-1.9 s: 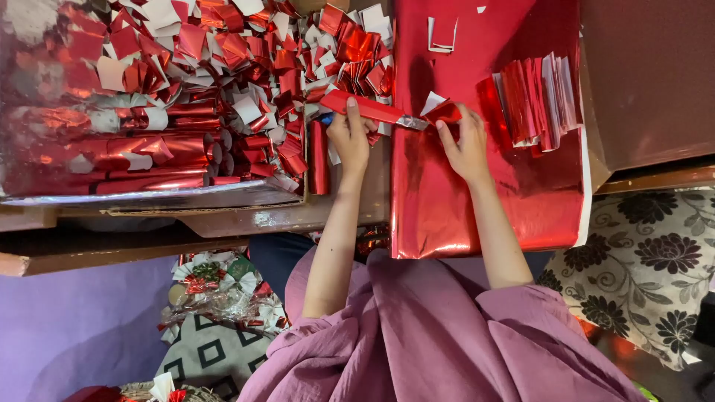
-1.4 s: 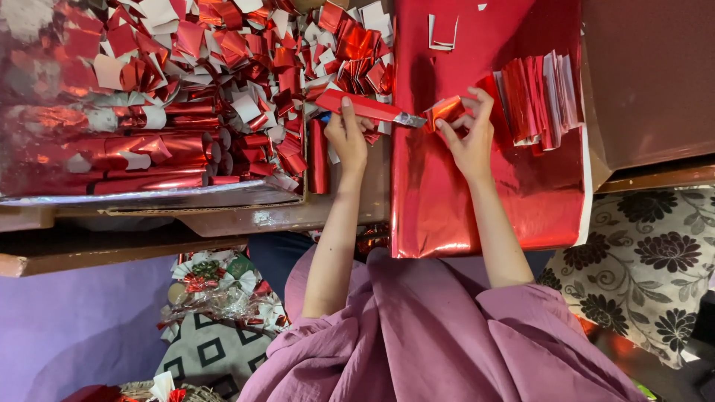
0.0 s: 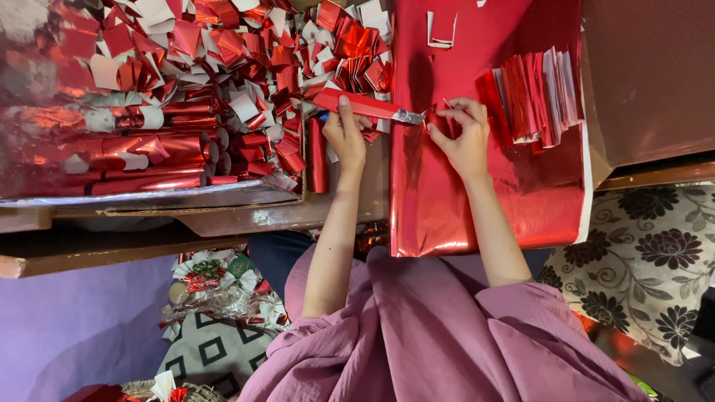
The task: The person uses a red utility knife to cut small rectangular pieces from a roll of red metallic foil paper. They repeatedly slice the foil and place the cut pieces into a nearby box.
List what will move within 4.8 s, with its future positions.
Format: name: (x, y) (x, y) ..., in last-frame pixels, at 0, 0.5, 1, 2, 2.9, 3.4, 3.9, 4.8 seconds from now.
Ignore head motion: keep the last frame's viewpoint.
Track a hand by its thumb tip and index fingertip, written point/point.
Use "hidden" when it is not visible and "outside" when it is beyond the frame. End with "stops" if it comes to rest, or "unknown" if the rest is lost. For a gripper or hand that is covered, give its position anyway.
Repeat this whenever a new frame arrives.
left hand: (344, 99)/(362, 118) (347, 98)/(364, 117) (373, 101)/(369, 119) (370, 100)/(364, 117) (375, 102)/(370, 118) (377, 102)/(370, 115) (358, 100)/(357, 116) (370, 95)/(365, 112)

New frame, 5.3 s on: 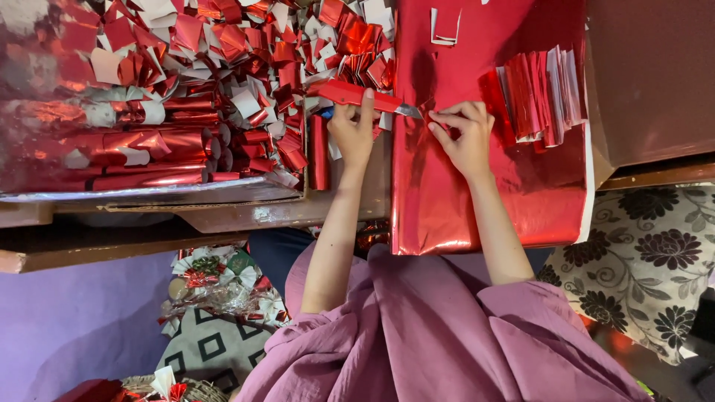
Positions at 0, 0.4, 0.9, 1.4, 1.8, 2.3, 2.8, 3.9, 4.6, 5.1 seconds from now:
left hand: (373, 91)/(368, 104) (368, 88)/(364, 99) (370, 89)/(366, 100) (369, 89)/(365, 99) (381, 92)/(373, 101) (379, 90)/(370, 99) (368, 91)/(360, 99) (355, 93)/(358, 88) stops

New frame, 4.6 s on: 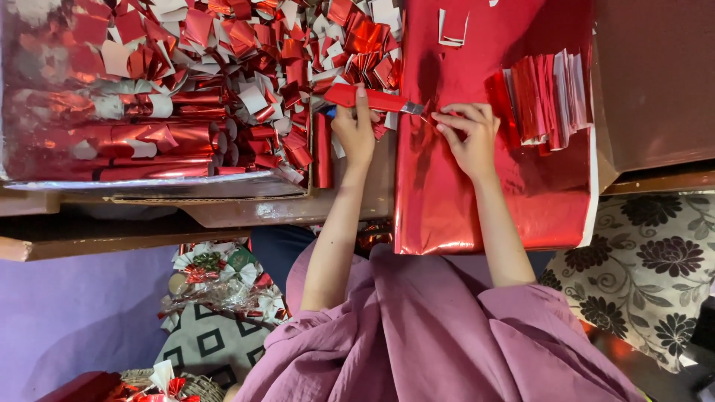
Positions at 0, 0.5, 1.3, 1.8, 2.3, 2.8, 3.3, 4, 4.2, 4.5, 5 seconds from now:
left hand: (362, 91)/(363, 87) (364, 88)/(365, 90) (368, 88)/(370, 101) (366, 86)/(365, 95) (361, 89)/(363, 95) (338, 95)/(341, 91) (355, 89)/(355, 92) (365, 90)/(369, 101) stops

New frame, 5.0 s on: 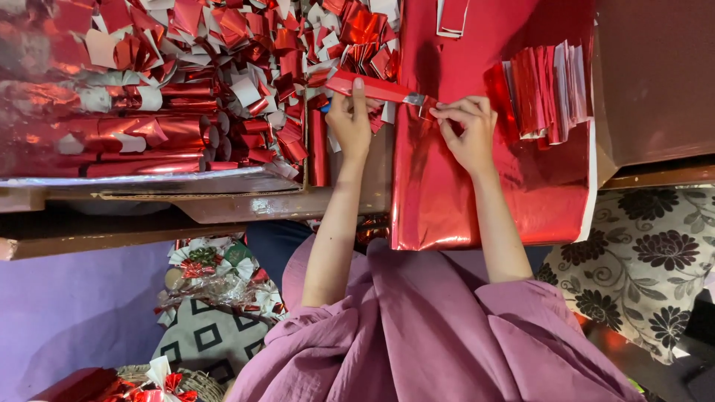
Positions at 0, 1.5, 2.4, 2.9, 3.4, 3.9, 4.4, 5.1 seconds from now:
small folded red foil piece: (430, 108) (446, 106) (448, 5) (450, 15) stops
long folded red foil strip: hidden hidden hidden hidden (565, 85) (453, 116) (440, 121) (438, 123)
right hand: (442, 122)/(433, 117) (450, 123)/(460, 100) (448, 8)/(464, 9) (533, 74)/(553, 75) (573, 83)/(578, 78) (462, 118)/(472, 101) (443, 122)/(445, 117) (443, 123)/(452, 112)

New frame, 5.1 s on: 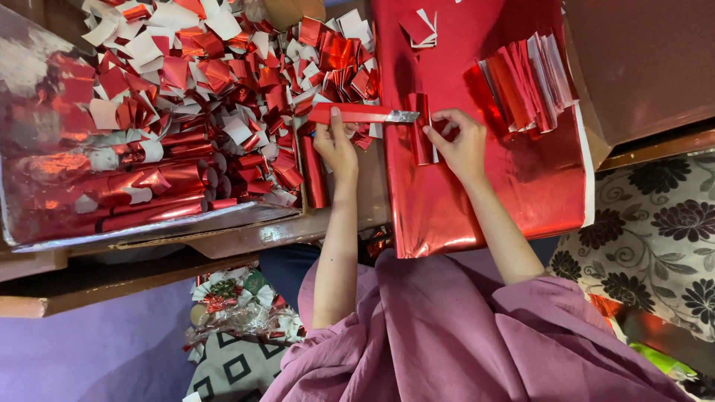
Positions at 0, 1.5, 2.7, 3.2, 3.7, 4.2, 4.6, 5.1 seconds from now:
left hand: (334, 108)/(346, 117) (333, 110)/(346, 121) (338, 109)/(349, 121) (344, 111)/(350, 125) (391, 113)/(347, 96) (380, 115)/(333, 98) (375, 113)/(324, 96) (376, 111)/(327, 95)
right hand: (428, 129)/(434, 118) (428, 131)/(432, 111) (428, 130)/(427, 123) (428, 131)/(430, 127) (429, 130)/(427, 127) (427, 130)/(426, 128) stops

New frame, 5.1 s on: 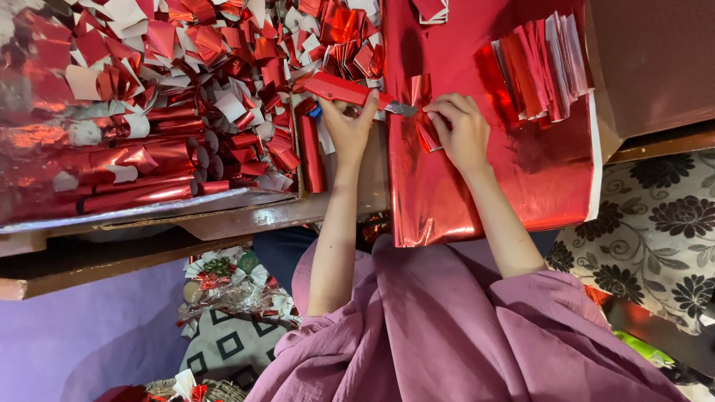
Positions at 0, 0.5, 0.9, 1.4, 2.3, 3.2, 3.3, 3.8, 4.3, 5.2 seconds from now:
red utility knife: (360, 95) (359, 94) (357, 93) (352, 90) (353, 86) (357, 100) (358, 104) (358, 107) (361, 108) (366, 113)
left hand: (379, 91)/(328, 71) (375, 89)/(319, 72) (376, 88)/(321, 73) (367, 85)/(315, 71) (365, 80)/(318, 72) (373, 94)/(337, 82) (375, 97)/(336, 84) (372, 103)/(341, 94) (375, 102)/(342, 90) (386, 114)/(357, 99)

